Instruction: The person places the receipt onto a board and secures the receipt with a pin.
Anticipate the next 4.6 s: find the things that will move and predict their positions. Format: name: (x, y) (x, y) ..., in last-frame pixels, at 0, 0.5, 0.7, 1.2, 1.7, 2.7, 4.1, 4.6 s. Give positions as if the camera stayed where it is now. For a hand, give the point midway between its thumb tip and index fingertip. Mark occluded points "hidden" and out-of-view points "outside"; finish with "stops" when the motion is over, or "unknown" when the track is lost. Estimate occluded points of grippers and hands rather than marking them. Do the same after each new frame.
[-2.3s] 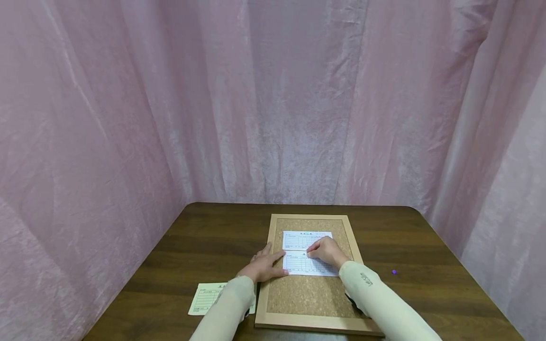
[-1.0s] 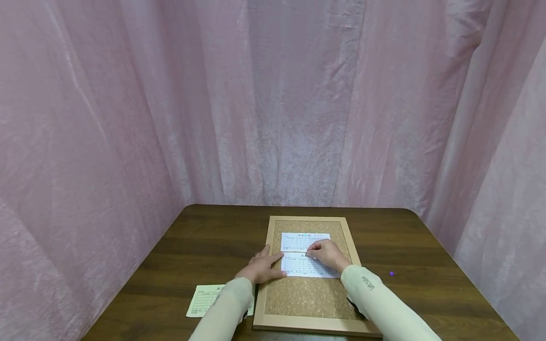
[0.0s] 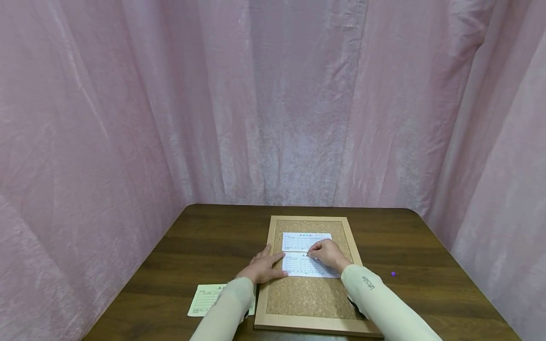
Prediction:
right hand: (306, 253) (306, 254) (306, 254) (306, 254) (306, 254) (307, 254) (323, 265) (333, 268)

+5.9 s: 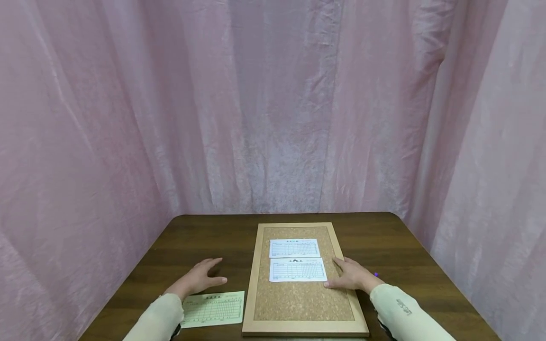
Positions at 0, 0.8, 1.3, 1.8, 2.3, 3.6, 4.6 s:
left hand: (222, 268) (203, 276) (195, 285) (188, 293) (187, 299) stops

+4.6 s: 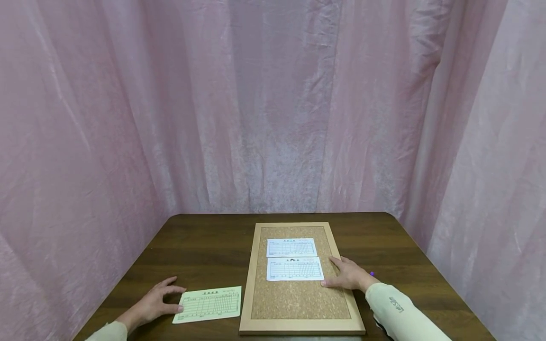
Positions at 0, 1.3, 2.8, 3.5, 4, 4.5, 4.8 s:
light green receipt: (209, 304) (212, 278) (233, 258) (233, 261) (241, 254) (257, 255) (266, 261)
left hand: (184, 298) (188, 275) (212, 249) (208, 253) (214, 250) (230, 250) (238, 255)

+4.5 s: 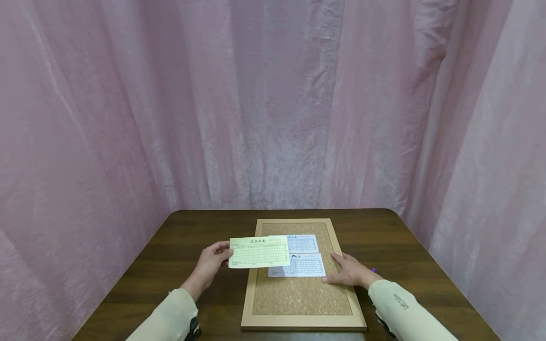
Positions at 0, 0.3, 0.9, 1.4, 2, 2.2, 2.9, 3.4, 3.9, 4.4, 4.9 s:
light green receipt: (258, 252) (267, 257) (277, 265) (289, 279) (297, 287) (297, 290) (297, 295) stops
left hand: (231, 246) (239, 251) (249, 258) (260, 268) (267, 277) (268, 279) (266, 281) (264, 277) (267, 282) (269, 290) (268, 294)
right hand: (325, 265) (327, 263) (327, 254) (322, 258) (316, 276) (315, 281) (315, 290) (315, 290) unknown

